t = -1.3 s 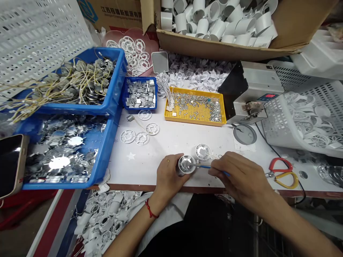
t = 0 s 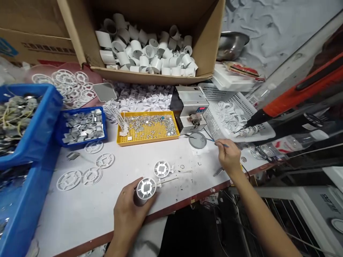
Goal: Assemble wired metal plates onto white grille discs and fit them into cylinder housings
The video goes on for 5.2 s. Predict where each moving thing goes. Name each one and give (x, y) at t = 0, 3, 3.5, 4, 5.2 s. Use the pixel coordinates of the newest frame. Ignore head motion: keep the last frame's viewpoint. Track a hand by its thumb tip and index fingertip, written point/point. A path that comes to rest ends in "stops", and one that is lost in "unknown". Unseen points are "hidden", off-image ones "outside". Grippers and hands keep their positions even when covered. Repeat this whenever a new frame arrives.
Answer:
thin blue brush: (214, 141) (206, 154) stops
white cylinder housing: (145, 190) (146, 201) stops
white grille disc: hidden hidden hidden (101, 190) (121, 193)
left hand: (153, 191)/(142, 180) (90, 98)/(82, 93) (77, 168)/(73, 168) (71, 182)/(72, 175) (128, 191)/(118, 185)

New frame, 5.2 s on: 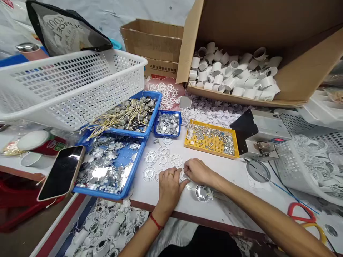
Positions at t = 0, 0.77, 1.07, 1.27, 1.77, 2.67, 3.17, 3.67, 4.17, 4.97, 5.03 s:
white grille disc: (176, 161) (176, 161) (176, 161) (176, 161) (176, 161) (183, 161) (181, 159) (184, 154) (196, 142) (197, 147) (198, 147)
small square metal plate: hidden hidden hidden hidden (184, 159) (184, 163) (182, 161) (180, 158) (190, 147) hidden hidden
white wire with metal tab: hidden hidden hidden hidden hidden hidden hidden (190, 127) (203, 130) (194, 153) (193, 152)
left hand: (186, 177)/(181, 169) (187, 177)/(181, 169) (186, 178)/(181, 170) (182, 178)/(179, 172) (179, 169)/(175, 156) (185, 168)/(179, 159) (185, 168)/(180, 158) (178, 163)/(178, 155) (194, 145)/(188, 143) (192, 149)/(188, 146) (192, 150)/(189, 147)

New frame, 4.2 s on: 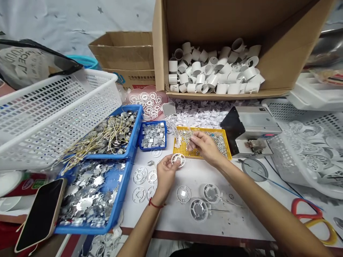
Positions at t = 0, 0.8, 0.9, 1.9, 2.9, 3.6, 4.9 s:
white grille disc: (178, 160) (181, 165) (182, 165) (210, 194) outside (198, 253) (212, 242)
white wire with metal tab: (188, 141) (184, 165) (183, 165) (205, 160) (210, 214) (201, 201) (202, 203)
left hand: (182, 158)/(177, 155) (181, 162)/(178, 159) (181, 163)/(178, 159) (199, 179)/(196, 169) (205, 220)/(200, 200) (193, 205)/(191, 190) (199, 208)/(196, 194)
right hand: (188, 137)/(189, 142) (187, 165)/(187, 171) (187, 165)/(186, 171) (212, 144)/(208, 148) (219, 220)/(216, 225) (206, 204)/(205, 207) (204, 207)/(203, 207)

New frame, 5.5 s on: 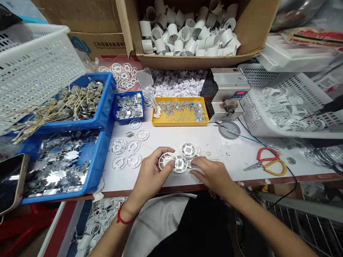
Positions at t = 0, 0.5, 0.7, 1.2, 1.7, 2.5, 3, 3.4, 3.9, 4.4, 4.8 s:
white cylinder housing: (180, 165) (180, 165) (180, 165) (180, 165) (183, 174) (181, 177) (182, 176) (182, 177) (182, 176) (181, 176) (170, 168)
white grille disc: (167, 162) (164, 164) (163, 165) (166, 161) (181, 172) (182, 174) (183, 175) (183, 175) (183, 175) (183, 173) (170, 167)
small square metal plate: hidden hidden hidden hidden hidden (182, 174) (183, 175) (183, 175) (183, 175) (183, 173) (170, 167)
left hand: (174, 160)/(173, 154) (171, 161)/(169, 155) (170, 162)/(168, 155) (174, 158)/(171, 151) (183, 173)/(181, 161) (181, 180)/(177, 163) (185, 180)/(177, 164) (184, 181)/(176, 163) (183, 181)/(177, 164) (179, 178)/(176, 161) (162, 157)/(158, 151)
right hand: (193, 168)/(191, 163) (190, 165)/(188, 166) (189, 165)/(188, 167) (194, 168)/(191, 171) (207, 177)/(190, 162) (177, 176)/(182, 162) (180, 181)/(180, 162) (182, 180)/(180, 161) (179, 178)/(179, 160) (180, 180)/(181, 163) (165, 161)/(169, 147)

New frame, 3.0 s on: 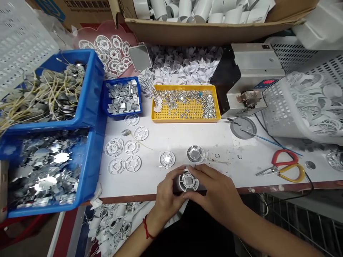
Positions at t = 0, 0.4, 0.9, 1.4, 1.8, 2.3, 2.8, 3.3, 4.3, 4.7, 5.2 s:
white cylinder housing: (188, 183) (188, 183) (189, 184) (187, 183) (176, 175) stops
white grille disc: (189, 181) (189, 182) (190, 183) (190, 180) (177, 174) stops
white grille disc: (167, 159) (167, 159) (167, 159) (167, 159) (165, 160) (137, 149) (150, 118) (152, 114) (164, 130) (164, 134) (175, 145)
small square metal plate: (189, 181) (189, 182) (189, 182) (189, 180) (175, 175) stops
small square metal plate: (167, 159) (167, 159) (167, 159) (167, 159) (165, 160) (137, 149) hidden hidden hidden hidden (175, 145)
white wire with metal tab: hidden hidden hidden hidden hidden (150, 102) (158, 106) (171, 102) (176, 135) (176, 141) (187, 149)
left hand: (192, 189)/(183, 171) (191, 192)/(182, 171) (190, 191)/(183, 171) (185, 187)/(182, 170) (165, 160)/(160, 153) (140, 146)/(138, 139) (157, 114)/(157, 109) (158, 111)/(158, 109) (166, 132)/(165, 120) (166, 136)/(164, 122) (175, 146)/(173, 128)
right hand: (187, 190)/(187, 169) (188, 189)/(187, 167) (186, 187)/(186, 167) (186, 188)/(187, 170) (169, 169)/(174, 153) (152, 104)/(154, 107) (156, 100)/(162, 104) (181, 94)/(182, 95) (180, 140)/(179, 148) (178, 148)/(174, 136) (184, 150)/(178, 146)

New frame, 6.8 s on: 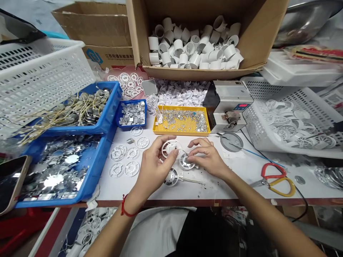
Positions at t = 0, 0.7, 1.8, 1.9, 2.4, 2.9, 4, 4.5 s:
white cylinder housing: (187, 161) (187, 161) (187, 161) (187, 161) (197, 166) (198, 166) (197, 164) (200, 156)
white grille disc: (171, 150) (180, 155) (187, 160) (191, 160) (196, 165) (196, 163) (196, 162) (200, 155)
small square metal plate: (171, 150) (180, 155) (187, 160) (191, 160) (196, 165) (196, 163) (196, 162) (200, 155)
orange electric screwdriver: (338, 126) (338, 126) (338, 126) (338, 126) (338, 126) hidden hidden outside
left hand: (176, 150)/(175, 139) (187, 157)/(184, 146) (191, 166)/(190, 151) (193, 167)/(195, 151) (200, 177)/(201, 156) (184, 171)/(194, 156) (187, 165)/(195, 155) (202, 158)/(198, 149)
right hand: (186, 157)/(188, 160) (194, 171)/(197, 156) (208, 171)/(204, 176) (212, 175)/(205, 178) (218, 183)/(215, 185) (194, 168)/(196, 154) (190, 171)/(193, 159) outside

